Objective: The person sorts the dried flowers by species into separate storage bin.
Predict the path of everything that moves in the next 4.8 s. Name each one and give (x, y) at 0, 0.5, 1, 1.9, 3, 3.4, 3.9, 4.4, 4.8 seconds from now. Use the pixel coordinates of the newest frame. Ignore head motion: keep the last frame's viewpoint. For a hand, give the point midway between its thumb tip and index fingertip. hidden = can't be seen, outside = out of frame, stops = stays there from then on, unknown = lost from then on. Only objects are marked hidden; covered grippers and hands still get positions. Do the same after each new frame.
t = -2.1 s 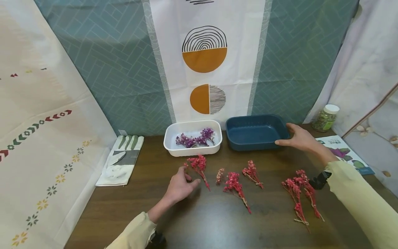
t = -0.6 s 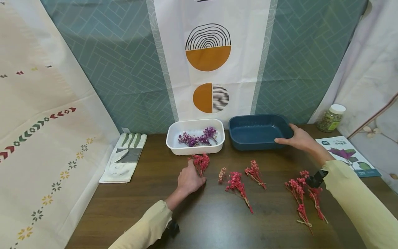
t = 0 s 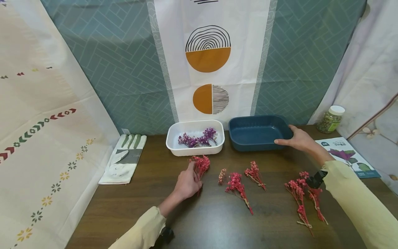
red dried flower sprig: (201, 166) (210, 156) (225, 149) (248, 128) (254, 124) (254, 133) stops
left hand: (197, 173) (205, 163) (219, 155) (240, 131) (246, 125) (244, 127) (235, 161) (237, 183) (238, 183)

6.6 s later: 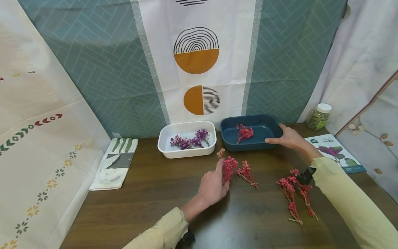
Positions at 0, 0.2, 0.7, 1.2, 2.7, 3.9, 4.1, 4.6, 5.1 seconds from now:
red dried flower sprig with pale tip: (229, 167) (230, 157) (240, 136) (249, 126) (260, 126) (263, 135) stops
left hand: (225, 171) (227, 160) (236, 139) (243, 127) (253, 126) (245, 174) (247, 174) (247, 175) (244, 175)

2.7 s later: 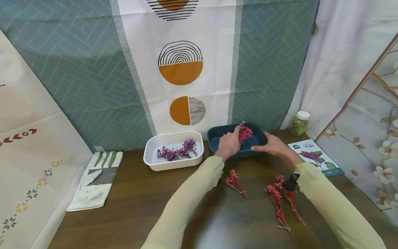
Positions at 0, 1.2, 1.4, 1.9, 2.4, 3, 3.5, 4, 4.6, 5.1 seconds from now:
red dried flower sprig with pale tip: (245, 133) (249, 142) stops
small red dried flower sprig: (234, 182) (234, 182) (235, 180) (234, 178) (235, 175) (235, 176) (234, 165) (233, 152) (233, 140) (229, 136)
left hand: (238, 134) (233, 181) (235, 182) (234, 183) (232, 183) (231, 181) (229, 170) (228, 157) (228, 143) (225, 138)

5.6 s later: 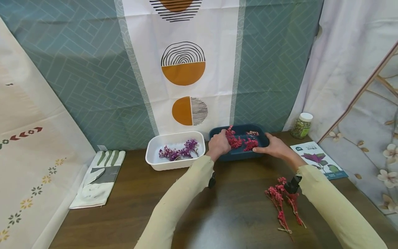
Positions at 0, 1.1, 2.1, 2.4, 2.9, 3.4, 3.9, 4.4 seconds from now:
small red dried flower sprig: (230, 136) (218, 140) stops
long red dried flower sprig: (277, 201) (277, 201) (277, 201) (277, 200) (274, 198) (273, 195) (269, 191) (268, 187)
left hand: (226, 139) (249, 174) (276, 205) (276, 205) (273, 207) (272, 206) (268, 199) (266, 196)

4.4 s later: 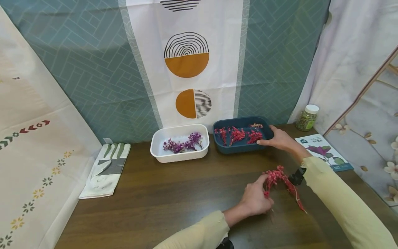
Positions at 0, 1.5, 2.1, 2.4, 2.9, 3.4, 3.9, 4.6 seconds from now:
long red dried flower sprig: (272, 180) (249, 135) (247, 123) (245, 123) (247, 124) (247, 129) stops
left hand: (269, 188) (242, 142) (240, 128) (237, 127) (238, 126) (237, 127) (267, 171) (298, 188)

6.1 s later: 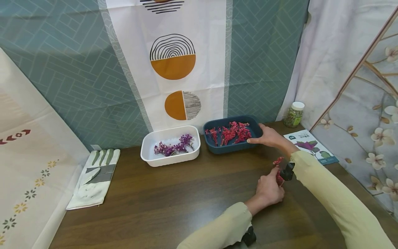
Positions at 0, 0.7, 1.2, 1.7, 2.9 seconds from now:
long red dried flower sprig: (280, 176) (272, 174) (256, 172) (246, 154) (237, 128)
left hand: (280, 180) (272, 178) (256, 178) (243, 158) (232, 133)

